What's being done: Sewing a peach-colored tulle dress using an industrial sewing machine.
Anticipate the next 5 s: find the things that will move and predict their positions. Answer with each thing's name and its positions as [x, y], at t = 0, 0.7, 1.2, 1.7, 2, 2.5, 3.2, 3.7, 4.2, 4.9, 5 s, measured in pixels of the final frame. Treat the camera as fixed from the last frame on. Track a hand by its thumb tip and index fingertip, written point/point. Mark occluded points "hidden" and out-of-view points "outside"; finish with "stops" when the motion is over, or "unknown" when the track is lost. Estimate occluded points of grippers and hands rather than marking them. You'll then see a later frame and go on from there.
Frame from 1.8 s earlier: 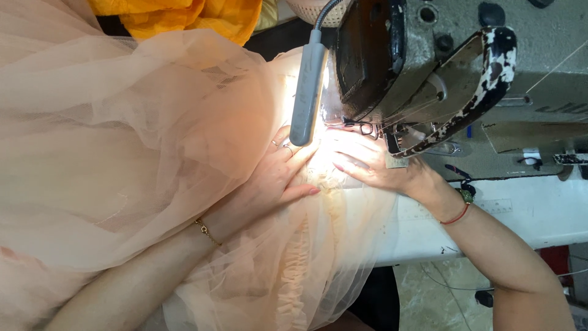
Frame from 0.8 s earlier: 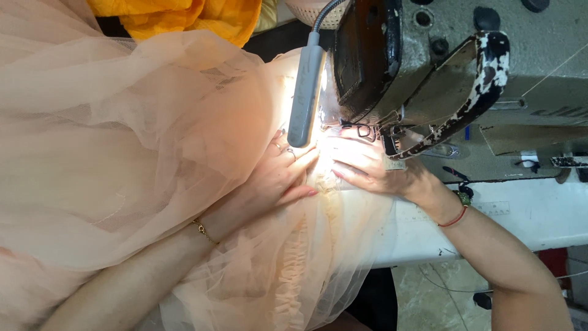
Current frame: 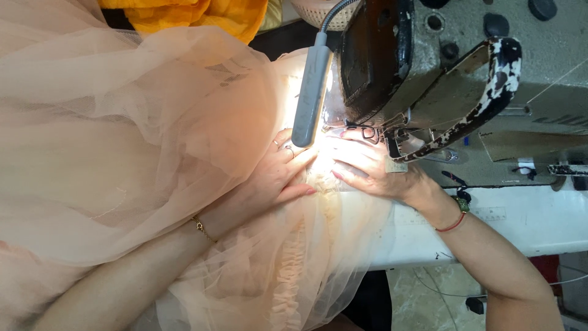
left hand: [315, 192]/[313, 154] [321, 196]/[324, 149] [321, 195]/[319, 148] stops

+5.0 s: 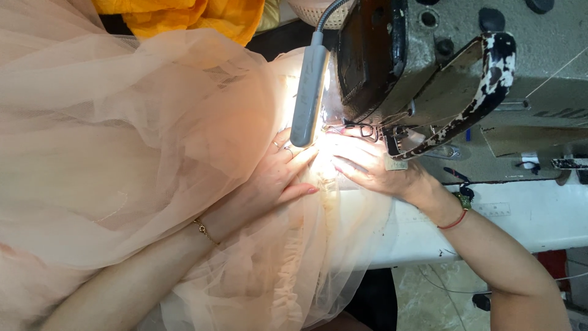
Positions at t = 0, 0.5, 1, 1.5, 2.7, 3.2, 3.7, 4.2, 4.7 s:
left hand: [317, 190]/[317, 149] [316, 190]/[315, 150] [315, 189]/[313, 149] [297, 159]/[303, 132] [304, 195]/[309, 175] [309, 212]/[317, 164] [310, 210]/[317, 152] stops
right hand: [337, 167]/[328, 147] [336, 166]/[330, 145] [337, 166]/[331, 145] [333, 187]/[326, 163] [339, 182]/[331, 174] [333, 182]/[328, 154] [330, 173]/[327, 149] [332, 170]/[327, 148] [334, 167]/[329, 149]

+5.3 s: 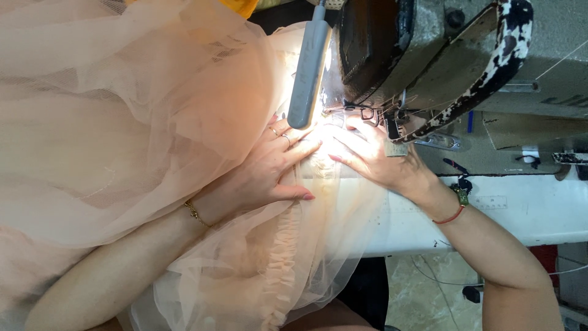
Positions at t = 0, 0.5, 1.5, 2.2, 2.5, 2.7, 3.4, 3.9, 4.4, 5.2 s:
left hand: [312, 200]/[318, 143] [313, 200]/[318, 145] [313, 202]/[319, 144] [313, 200]/[318, 142] [312, 199]/[318, 140] [312, 199]/[318, 140] [309, 198]/[313, 139] [311, 193]/[314, 138] [312, 191]/[312, 139] [314, 188]/[312, 138]
right hand: [336, 158]/[331, 138] [336, 158]/[330, 138] [334, 154]/[333, 130] stops

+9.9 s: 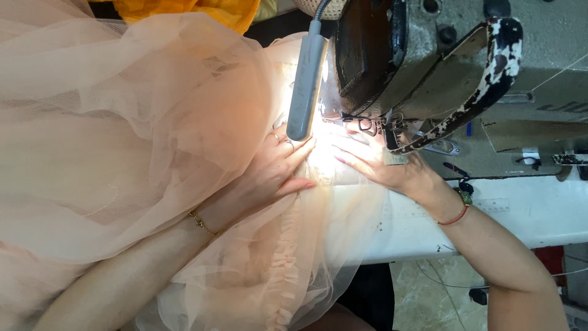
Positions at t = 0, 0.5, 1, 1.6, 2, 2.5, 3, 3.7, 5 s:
left hand: [315, 187]/[312, 143] [316, 186]/[311, 140] [314, 183]/[313, 141] [313, 183]/[312, 140] [314, 184]/[311, 140] [314, 183]/[311, 141] [314, 183]/[312, 141] [315, 181]/[313, 138] [316, 174]/[318, 141]
right hand: [342, 158]/[338, 140] [346, 158]/[338, 142] [342, 156]/[337, 137] [339, 155]/[335, 137] [338, 157]/[332, 137] [342, 151]/[337, 130] [345, 150]/[334, 129] [346, 152]/[336, 134] [346, 149]/[336, 128]

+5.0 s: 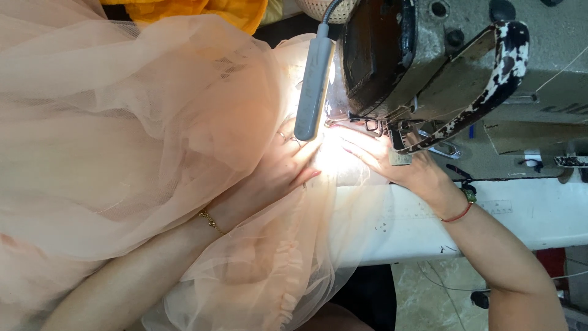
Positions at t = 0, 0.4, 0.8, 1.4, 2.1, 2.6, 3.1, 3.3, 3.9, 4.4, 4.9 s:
peach tulle dress: [177, 145] [177, 145] [177, 145] [177, 147] [181, 147] [179, 147] [179, 151] [180, 153] [182, 158] [186, 153] [185, 153]
left hand: [319, 173]/[321, 140] [319, 178]/[320, 147] [319, 176]/[320, 145] [319, 175]/[320, 142] [319, 173]/[322, 141] [318, 170]/[321, 141] [324, 186]/[310, 172] [308, 244]/[309, 191] [314, 231]/[324, 183] [315, 219]/[313, 172] [327, 217]/[323, 161]
right hand: [349, 149]/[339, 128] [349, 157]/[340, 139] [350, 155]/[344, 137] [351, 154]/[342, 135] [354, 154]/[341, 135] [354, 156]/[345, 139] [340, 189]/[340, 160] [344, 187]/[333, 169] [352, 200]/[355, 194] [338, 187]/[328, 164] [339, 186]/[340, 169]

